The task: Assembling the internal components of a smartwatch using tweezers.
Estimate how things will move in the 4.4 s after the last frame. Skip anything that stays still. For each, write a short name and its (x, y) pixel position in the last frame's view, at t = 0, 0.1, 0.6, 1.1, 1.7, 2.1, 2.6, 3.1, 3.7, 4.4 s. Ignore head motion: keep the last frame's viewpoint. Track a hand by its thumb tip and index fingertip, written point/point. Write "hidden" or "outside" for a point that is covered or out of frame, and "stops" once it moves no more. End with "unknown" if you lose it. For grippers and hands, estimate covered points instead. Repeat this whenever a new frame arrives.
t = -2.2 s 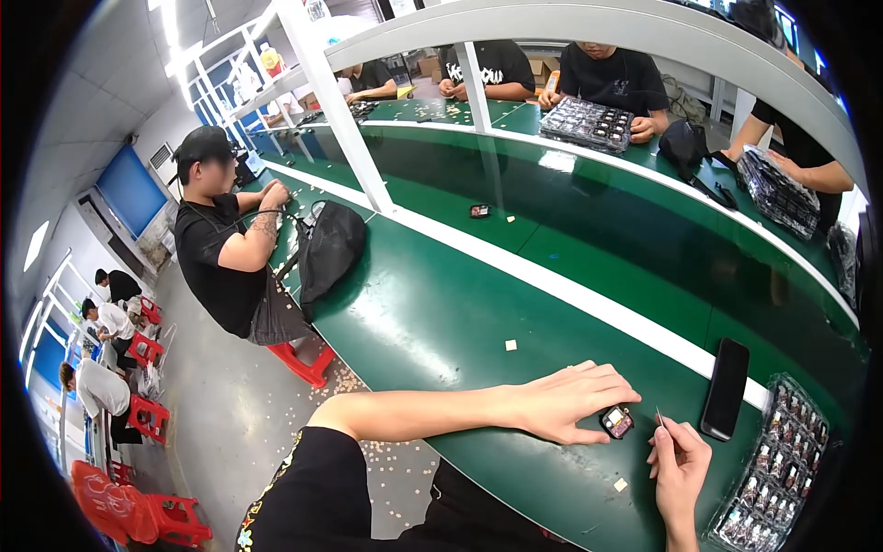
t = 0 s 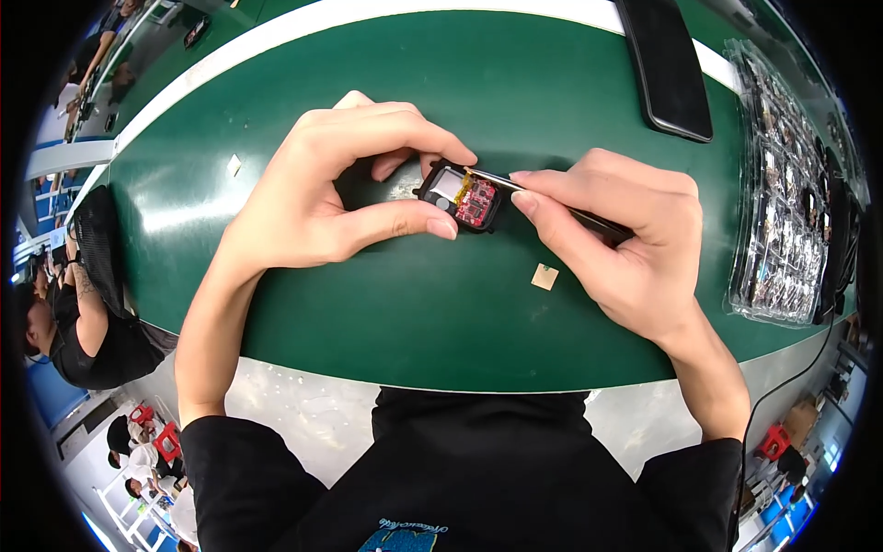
open black smartwatch case: (462, 196) (458, 197) (457, 201) (457, 206) (461, 199) (464, 210) (669, 290) (836, 275) hidden hidden
open black smartwatch case: (196, 30) (196, 30) (196, 30) (196, 30) (196, 30) (196, 30) (196, 30) (262, 4) (430, 135) (468, 183)
metal tweezers: (545, 201) (544, 200) (543, 204) (544, 210) (556, 184) (525, 206) (640, 242) (824, 261) (811, 219) (559, 185)
left hand: (437, 246)/(456, 158) (434, 250)/(452, 162) (436, 248)/(460, 168) (437, 248)/(457, 176) (441, 239)/(469, 164) (432, 244)/(488, 149) (323, 48)/(326, 13) (259, 3)/outside (459, 206)/(488, 177) (445, 227)/(457, 156)
right hand: (535, 202)/(525, 181) (539, 199)/(529, 185) (529, 210)/(520, 189) (533, 213)/(520, 191) (547, 190)/(545, 172) (494, 241)/(507, 175) (595, 275)/(644, 228) (811, 249)/(820, 259) (805, 224)/(801, 205) (541, 187)/(532, 164)

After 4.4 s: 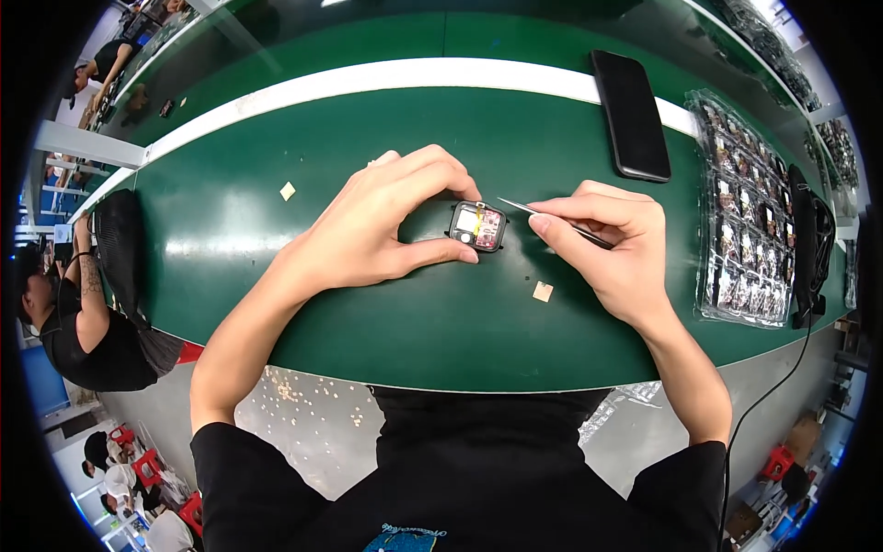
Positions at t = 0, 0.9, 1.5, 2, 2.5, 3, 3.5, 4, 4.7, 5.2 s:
open black smartwatch case: (477, 226) (484, 220) (483, 222) (476, 234) (477, 237) (479, 231) (483, 245) (588, 269) (777, 293) (795, 293)
open black smartwatch case: (166, 108) (166, 108) (166, 108) (166, 108) (166, 108) (166, 108) (166, 108) (166, 108) (208, 79) (475, 198)
metal tweezers: (552, 221) (544, 232) (527, 230) (537, 240) (535, 244) (550, 218) (521, 234) (582, 244) (779, 307) (749, 280)
left hand: (464, 257)/(476, 200) (455, 263)/(470, 196) (454, 264)/(468, 199) (448, 276)/(465, 210) (451, 275)/(471, 220) (458, 268)/(480, 210) (457, 288)/(490, 213) (345, 128)/(353, 104) (218, 73)/(213, 62) (439, 218)/(489, 156)
right hand: (539, 223)/(532, 206) (535, 234)/(530, 212) (529, 232)/(521, 212) (527, 243)/(519, 230) (529, 244)/(518, 232) (543, 229)/(541, 213) (497, 273)/(502, 218) (563, 290)/(592, 234) (770, 294)/(780, 303) (732, 266)/(741, 247)

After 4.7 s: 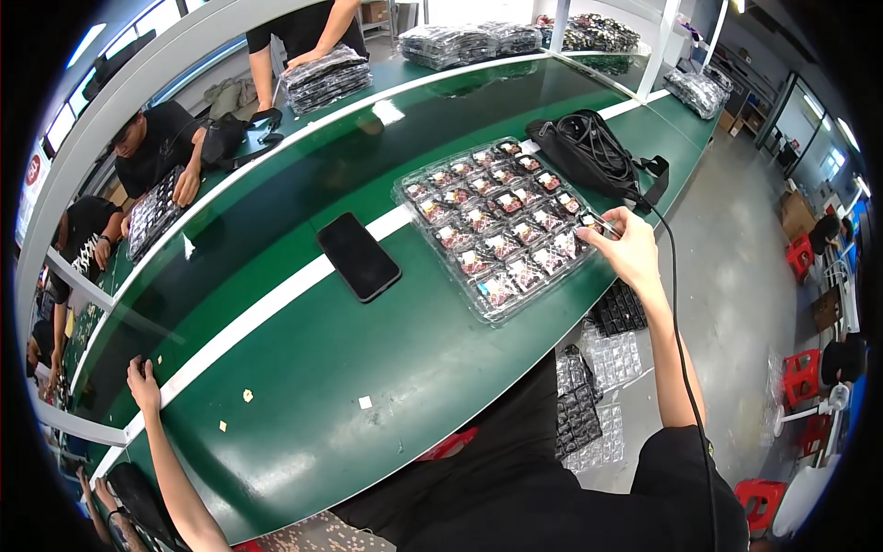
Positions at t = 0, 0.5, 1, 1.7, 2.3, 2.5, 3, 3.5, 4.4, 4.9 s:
open black smartwatch case: (141, 367) (294, 381) (309, 385) (312, 394) stops
metal tweezers: (606, 226) (494, 273) (337, 346) (356, 375) (356, 373) (352, 376) (353, 378) (356, 378) (360, 379) (333, 377)
left hand: (145, 361)/(137, 353) (305, 399)/(299, 351) (329, 405)/(318, 364) (333, 420)/(322, 379) (328, 415)/(315, 380) (327, 415)/(315, 379) (325, 427)/(315, 383) (328, 425)/(317, 385) (328, 422)/(319, 386) (333, 422)/(321, 369)
right hand: (585, 232)/(608, 222) (470, 281)/(470, 262) (334, 354)/(328, 346) (353, 377)/(346, 375) (356, 374)/(342, 367) (352, 376)/(335, 369) (351, 383)/(339, 378) (353, 380)/(341, 379) (356, 383)/(350, 381) (346, 399)/(326, 369)

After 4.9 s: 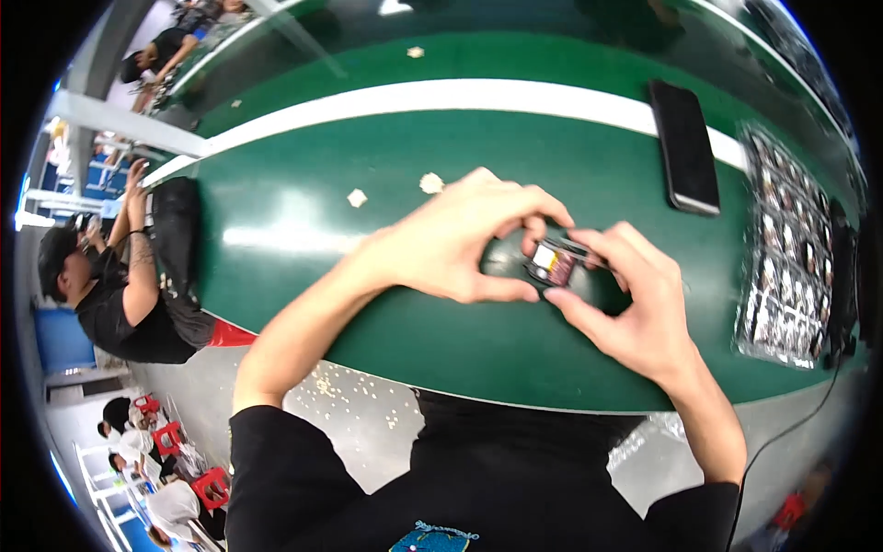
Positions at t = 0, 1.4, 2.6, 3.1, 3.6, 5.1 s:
open black smartwatch case: (553, 262) (815, 199) hidden (824, 200) stops
metal tweezers: (577, 253) (834, 215) (773, 289) (824, 339) hidden hidden
left hand: (523, 296)/(568, 230) (514, 282)/(543, 240) (526, 283)/(547, 251) (521, 258)/(533, 244) (719, 344)/(762, 304) (422, 105)/(413, 65)
right hand: (566, 288)/(578, 239) (815, 203)/(816, 221) (757, 288)/(773, 245) (812, 306)/(823, 291) (822, 336)/(814, 336) (719, 357)/(726, 355)

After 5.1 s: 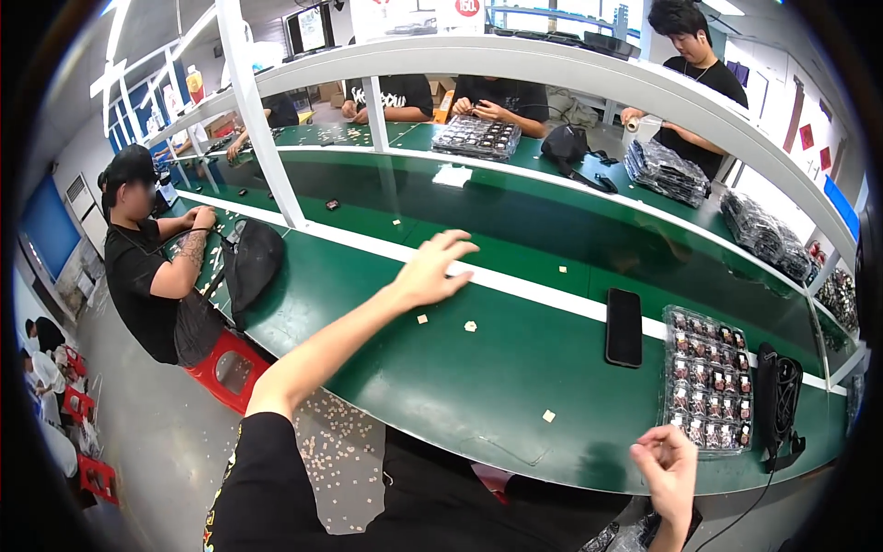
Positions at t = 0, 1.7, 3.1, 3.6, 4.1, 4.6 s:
open black smartwatch case: (333, 204) (532, 321) (533, 354) stops
metal tweezers: hidden (679, 380) (559, 385) (553, 381) (552, 381) (543, 376)
left hand: (471, 277)/(475, 250) (487, 348)/(511, 320) (506, 392)/(527, 361) stops
right hand: (638, 446)/(643, 446) (666, 374)/(679, 369) (558, 388)/(556, 381) (552, 382)/(550, 378) (552, 385)/(552, 372) (548, 385)/(547, 370)

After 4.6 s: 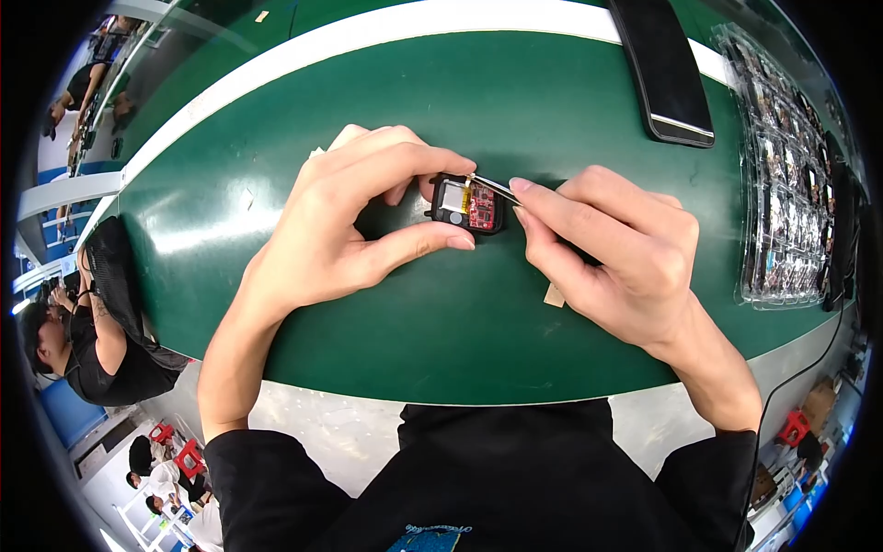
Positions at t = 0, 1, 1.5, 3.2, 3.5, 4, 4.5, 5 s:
open black smartwatch case: (468, 204) (459, 227) (460, 228) (467, 218) (471, 221) (492, 246) (825, 160) (817, 140)
metal tweezers: (521, 203) (550, 222) (546, 222) (566, 192) (534, 207) (517, 228) (836, 167) (827, 144)
left hand: (449, 253)/(462, 171) (443, 277)/(459, 188) (448, 274)/(460, 190) (447, 265)/(465, 188) (449, 269)/(483, 180) (427, 252)/(470, 172) (421, 242)/(451, 185) (415, 244)/(439, 192)
right hand: (538, 215)/(527, 193) (542, 229)/(522, 211) (542, 230)/(523, 213) (558, 201)/(550, 185) (518, 243)/(525, 197) (504, 277)/(528, 217) (818, 162)/(827, 166) (813, 135)/(814, 147)

